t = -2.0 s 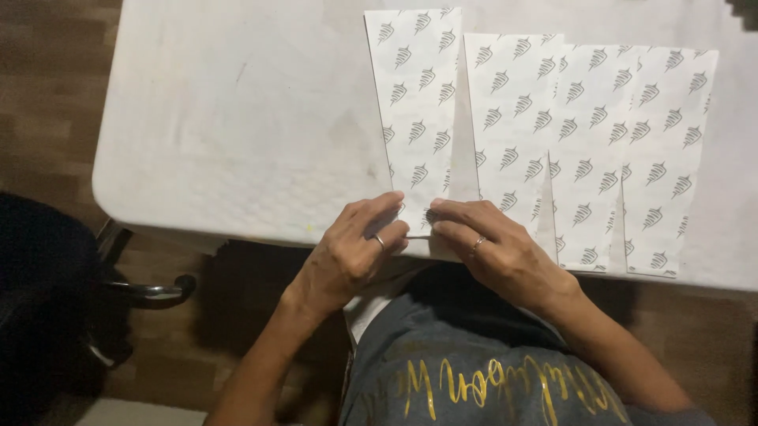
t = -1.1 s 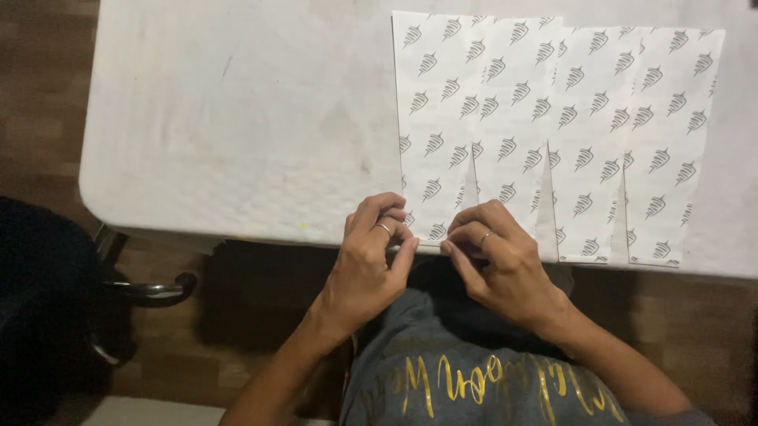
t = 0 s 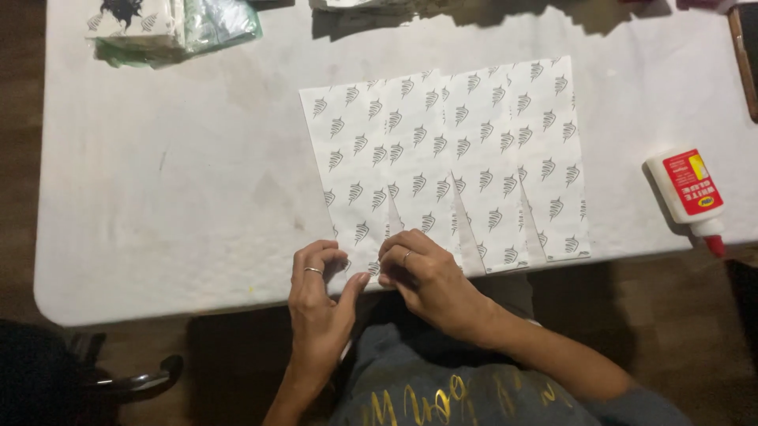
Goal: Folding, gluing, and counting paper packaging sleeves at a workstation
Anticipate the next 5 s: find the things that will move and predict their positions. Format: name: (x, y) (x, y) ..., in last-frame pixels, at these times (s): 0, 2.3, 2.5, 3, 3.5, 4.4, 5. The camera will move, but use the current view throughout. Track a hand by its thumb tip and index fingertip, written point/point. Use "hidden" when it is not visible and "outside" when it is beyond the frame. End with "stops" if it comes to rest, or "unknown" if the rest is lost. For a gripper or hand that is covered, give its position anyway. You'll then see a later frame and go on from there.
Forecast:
thin bunch of leaf-print paper sleeves: (349, 183) (436, 175) (436, 175) (436, 175) (430, 156) (377, 162) (408, 165)
smartphone in a brown case: (747, 59) outside outside outside stops
left hand: (361, 272)/(345, 258) (327, 240)/(322, 249) (366, 207)/(361, 223) (436, 199)/(393, 169) (428, 211)/(399, 180) (386, 180)/(373, 142) (359, 185)/(330, 125)
right hand: (384, 271)/(386, 271) (732, 86)/outside (735, 84)/outside (523, 220)/(547, 170) (451, 201)/(466, 159) (491, 174)/(488, 147) (554, 157)/(549, 141)

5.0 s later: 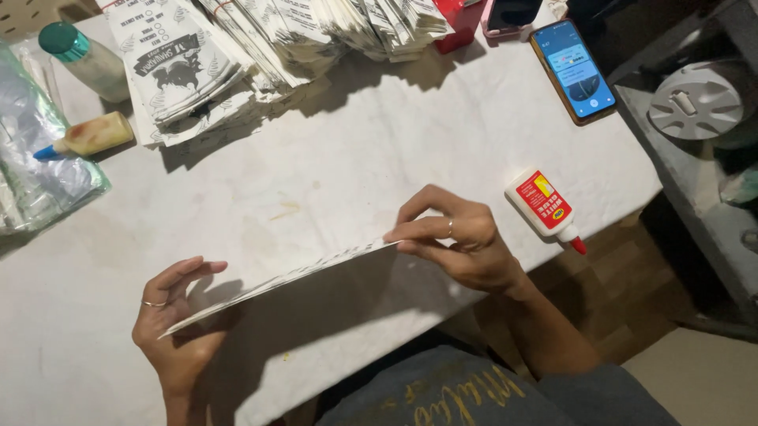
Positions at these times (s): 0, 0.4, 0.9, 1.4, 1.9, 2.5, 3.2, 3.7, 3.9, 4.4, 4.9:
thin bunch of leaf-print paper sleeves: (280, 284) (316, 259) (329, 262) (323, 260) (325, 258) (324, 261) (317, 281) (249, 331) (290, 317) (298, 282) hidden
left hand: (247, 306)/(197, 263) (261, 300)/(223, 262) (275, 297)/(233, 257) (279, 289)/(240, 256) (273, 289)/(242, 257) (279, 287)/(247, 255) (243, 297)/(201, 260) (391, 297)/(370, 314) (282, 289)/(289, 294) (289, 242)/(287, 243) (156, 232)/(178, 254)
right hand: (398, 243)/(388, 234) (436, 219)/(433, 208) (457, 218)/(454, 211) (462, 213)/(430, 171) (439, 209)/(433, 204) (434, 234)/(417, 198) (427, 241)/(432, 222) (396, 303)/(400, 279) (401, 268)/(406, 233) (349, 264)/(338, 243) outside

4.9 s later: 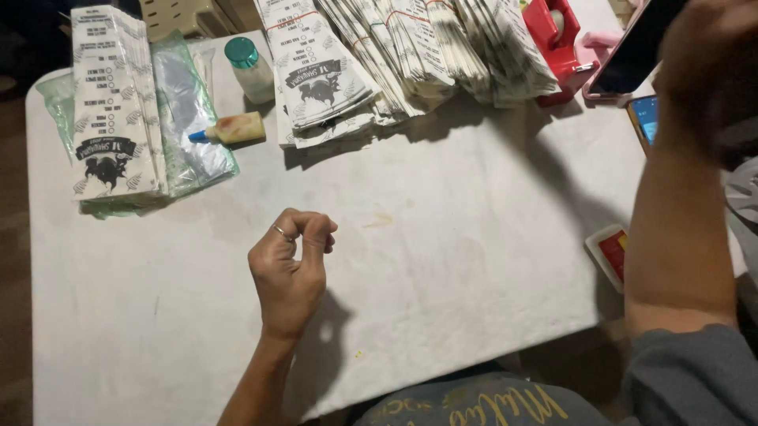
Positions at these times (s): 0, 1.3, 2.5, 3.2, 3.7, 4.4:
thick stack of printed paper sleeves: hidden (524, 23) (416, 202) (400, 246) (399, 252) (398, 252)
left hand: (320, 218)/(329, 240) (365, 237)/(361, 246) (351, 264)/(276, 195) (349, 293)/(308, 238) (329, 269)/(304, 235) (340, 264)/(326, 231)
right hand: (750, 10)/(712, 22) (506, 85)/(507, 57) (583, 211)/(610, 126) (474, 257)/(470, 197) (402, 344)/(447, 217) (431, 309)/(438, 191)

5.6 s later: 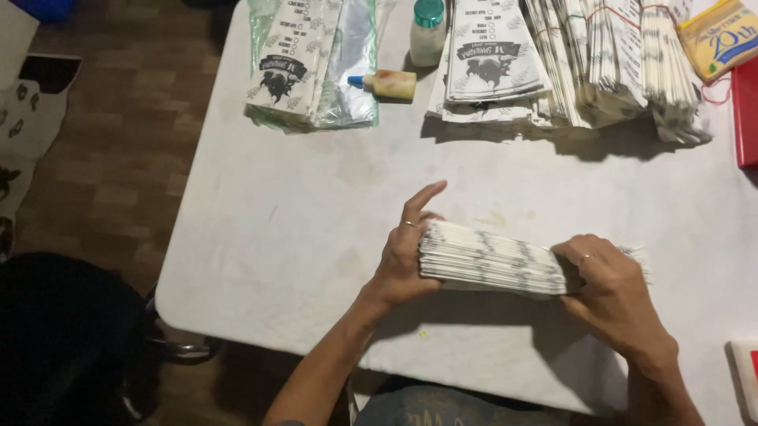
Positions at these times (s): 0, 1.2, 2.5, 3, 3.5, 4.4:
thick stack of printed paper sleeves: (521, 265) (567, 190) (599, 199) (601, 214) (608, 217) (606, 227)
left hand: (456, 264)/(450, 236) (550, 253)/(536, 174) (566, 274)/(510, 171) (566, 280)/(515, 173) (560, 282)/(529, 187) (559, 283)/(513, 180)
right hand: (575, 296)/(557, 255) (542, 284)/(622, 186) (691, 412)/outside (725, 352)/(719, 169) (733, 290)/outside (662, 101)/(681, 97)

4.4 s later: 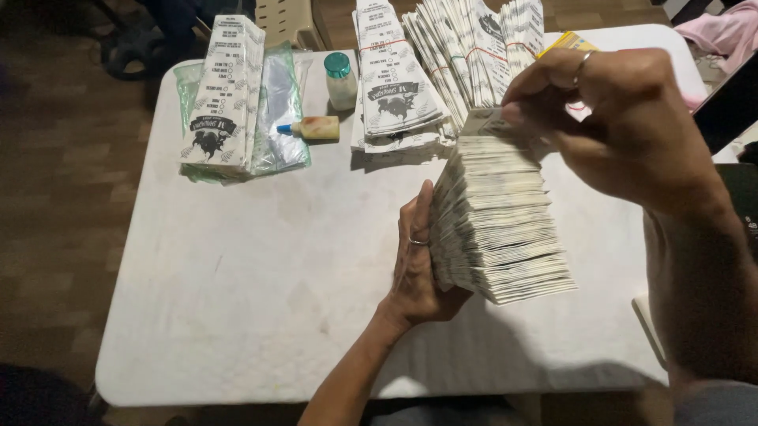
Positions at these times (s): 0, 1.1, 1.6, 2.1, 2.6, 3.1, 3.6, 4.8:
thick stack of printed paper sleeves: (495, 215) (495, 202) (492, 202) (496, 185) (469, 241) (478, 256) (488, 229) (481, 233)
left hand: (479, 271)/(420, 190) (480, 257)/(423, 170) (489, 261)/(436, 173) (478, 247)/(439, 177) (453, 260)/(446, 232) (460, 270)/(461, 252) (505, 238)/(475, 230) (482, 230)/(467, 225)
right hand: (503, 113)/(514, 108) (486, 249)/(487, 214) (471, 255)/(471, 257) (477, 238)/(479, 236) (482, 270)/(479, 247) (483, 266)/(481, 249) (512, 233)/(498, 222) (494, 243)/(488, 226)

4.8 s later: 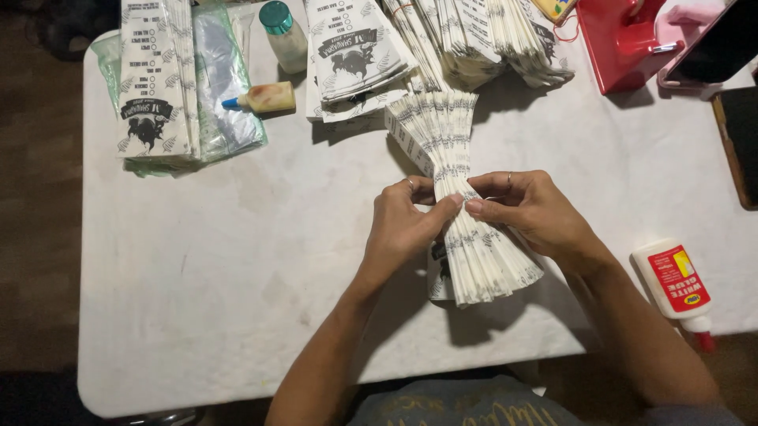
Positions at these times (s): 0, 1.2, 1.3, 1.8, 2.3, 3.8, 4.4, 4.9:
thick stack of printed paper sleeves: (457, 199) (420, 210) (416, 211) (441, 174) (468, 169) (493, 167) (451, 214) (452, 244)
left hand: (455, 198)/(440, 192) (404, 207)/(406, 197) (398, 208)/(394, 188) (452, 200)/(429, 168) (454, 242)/(413, 170) (424, 230)/(426, 207) (413, 251)/(410, 223) (450, 286)/(440, 289)
right hand: (472, 208)/(466, 189) (551, 192)/(571, 207) (614, 179)/(602, 148) (480, 204)/(488, 147) (469, 238)/(455, 211) (476, 211)/(494, 191) (467, 222)/(464, 201) (470, 236)/(453, 231)

